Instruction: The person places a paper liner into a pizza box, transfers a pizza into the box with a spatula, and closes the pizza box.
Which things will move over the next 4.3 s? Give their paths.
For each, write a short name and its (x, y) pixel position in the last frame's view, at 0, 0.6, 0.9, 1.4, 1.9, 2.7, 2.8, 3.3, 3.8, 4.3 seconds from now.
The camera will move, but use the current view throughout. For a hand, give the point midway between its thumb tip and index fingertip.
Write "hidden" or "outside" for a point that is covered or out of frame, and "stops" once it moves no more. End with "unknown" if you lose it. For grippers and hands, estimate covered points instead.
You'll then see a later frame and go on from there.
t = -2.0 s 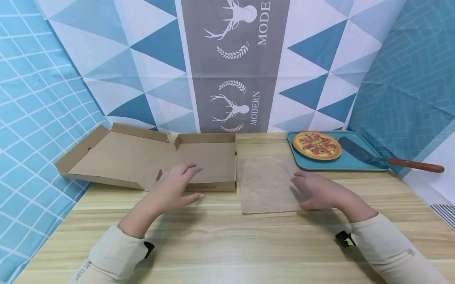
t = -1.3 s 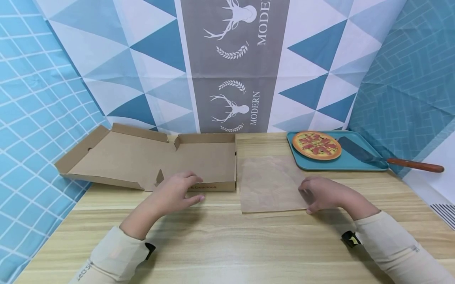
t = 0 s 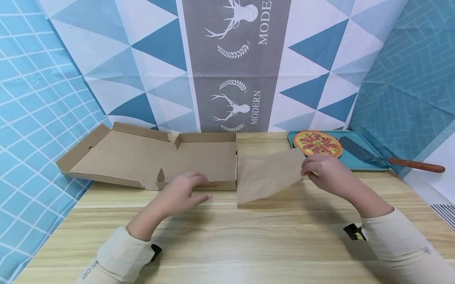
brown paper liner: (270, 175) (279, 158) (286, 147) (273, 145) (254, 150) (241, 145) (242, 147) (241, 152) (243, 148) (246, 149)
left hand: (205, 191) (222, 190) (227, 187) (221, 164) (212, 160) (200, 152) (199, 153) (200, 156) (204, 153) (198, 153)
right hand: (302, 177) (310, 159) (310, 151) (307, 153) (293, 161) (290, 142) (287, 141) (279, 144) stops

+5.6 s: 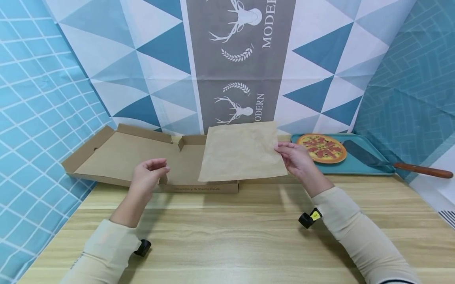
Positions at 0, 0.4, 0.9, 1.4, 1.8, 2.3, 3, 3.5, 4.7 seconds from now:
brown paper liner: (242, 151) (233, 153) (220, 155) (212, 155) (206, 151) (197, 151) (197, 164) (200, 165) (201, 167)
left hand: (163, 165) (158, 169) (160, 177) stops
right hand: (272, 146) (263, 147) (252, 149) (239, 143) (227, 134) (217, 135) (222, 147) (229, 153) (226, 158)

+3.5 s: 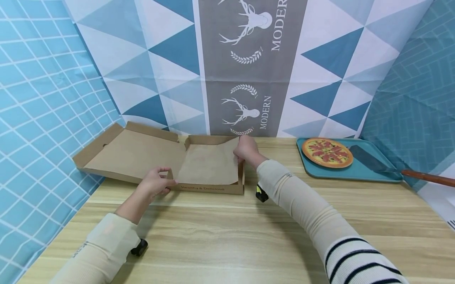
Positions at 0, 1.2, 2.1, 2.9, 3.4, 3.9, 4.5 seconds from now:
left hand: (168, 177) (168, 177) (168, 175) (183, 170) (200, 167) (220, 171) (237, 174)
right hand: (235, 153) (232, 158) (234, 160) (251, 164) (262, 161) (275, 164) (295, 160)

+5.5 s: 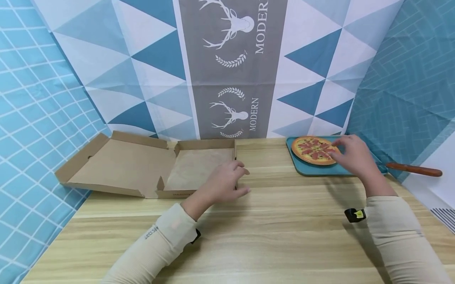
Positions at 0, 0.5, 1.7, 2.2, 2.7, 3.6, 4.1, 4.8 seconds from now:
metal spatula with wooden handle: (385, 165) (385, 165) (385, 165) hidden hidden (374, 156) (362, 154) (341, 154)
left hand: (245, 183) (253, 188) (257, 191) stops
right hand: (330, 150) (351, 153) unknown

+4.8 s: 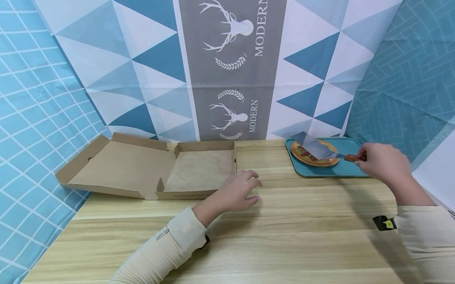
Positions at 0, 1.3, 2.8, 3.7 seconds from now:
metal spatula with wooden handle: (339, 155) (299, 168) (273, 176) (282, 168)
left hand: (257, 193) (269, 187) (285, 182) (291, 176)
right hand: (358, 163) (322, 174) (294, 186) (302, 179)

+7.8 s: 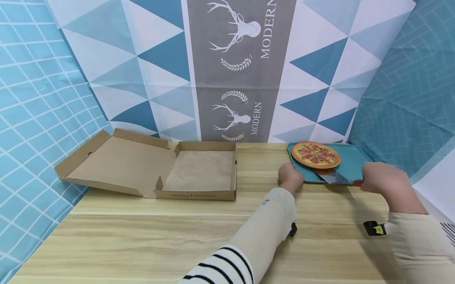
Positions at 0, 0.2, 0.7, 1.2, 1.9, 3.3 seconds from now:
metal spatula with wooden handle: (347, 181) (343, 180) (334, 178) stops
left hand: (296, 173) (296, 173) (296, 173) (296, 174) (298, 174) (273, 195)
right hand: (363, 188) (358, 187) (346, 188) (344, 188) (346, 195) (351, 191)

